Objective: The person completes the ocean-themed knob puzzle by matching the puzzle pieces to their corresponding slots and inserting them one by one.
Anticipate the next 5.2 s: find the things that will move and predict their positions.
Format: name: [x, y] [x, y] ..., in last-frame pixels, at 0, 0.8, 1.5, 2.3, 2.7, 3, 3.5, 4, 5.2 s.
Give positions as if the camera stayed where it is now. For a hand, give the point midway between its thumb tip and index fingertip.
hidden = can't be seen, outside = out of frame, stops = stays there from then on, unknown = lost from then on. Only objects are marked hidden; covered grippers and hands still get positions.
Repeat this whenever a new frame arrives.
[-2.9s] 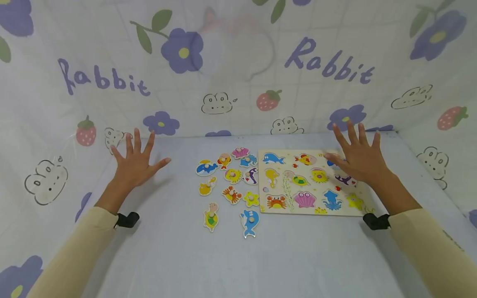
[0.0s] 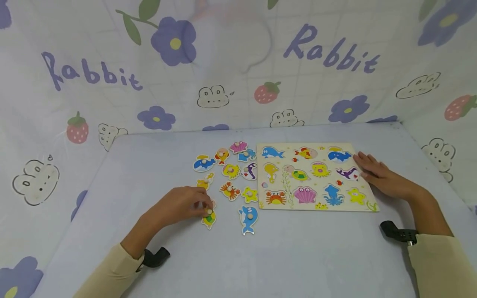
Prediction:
green and yellow turtle puzzle piece: [209, 217] [211, 217] [221, 208] [242, 192] [255, 180] [265, 176] [279, 173] [292, 171] [300, 174]
left hand: [217, 207] [218, 208] [223, 202] [244, 185] [256, 175] [265, 171] [278, 169] [289, 166] [298, 170]

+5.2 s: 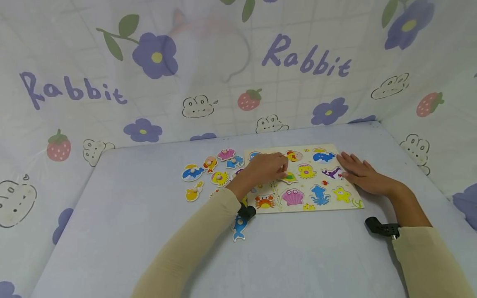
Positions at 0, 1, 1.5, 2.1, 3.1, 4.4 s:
left hand: [285, 173] [286, 173] [285, 174] [284, 174] [253, 188] [246, 217]

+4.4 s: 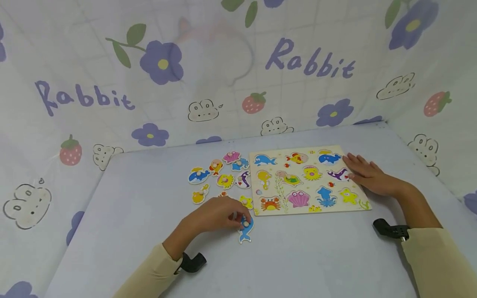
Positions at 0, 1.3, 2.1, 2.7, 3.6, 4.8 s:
light blue dolphin puzzle piece: [245, 227] [243, 227] [242, 218] [248, 191] [263, 160] [263, 160]
left hand: [251, 219] [248, 218] [244, 209] [249, 186] [261, 160] [267, 157]

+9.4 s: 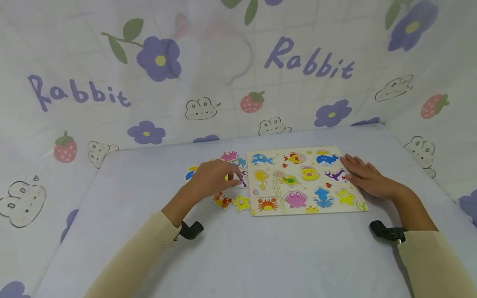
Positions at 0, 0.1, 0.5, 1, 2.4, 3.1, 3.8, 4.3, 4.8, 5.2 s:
yellow starfish puzzle piece: [242, 203] [242, 203] [242, 203] [244, 203] [244, 203] [286, 195] [326, 192] [344, 197] [347, 198] [349, 199]
left hand: [245, 179] [244, 185] [243, 196] [246, 200] [248, 197] [285, 191] [321, 188] [335, 191] [338, 192] [341, 192]

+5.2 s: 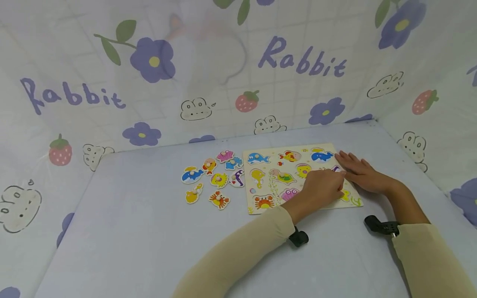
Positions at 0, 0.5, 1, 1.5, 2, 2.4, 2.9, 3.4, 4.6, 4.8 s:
left hand: [336, 188] [337, 188] [324, 189] [300, 197] [272, 195] [248, 187] [228, 181] [222, 190] stops

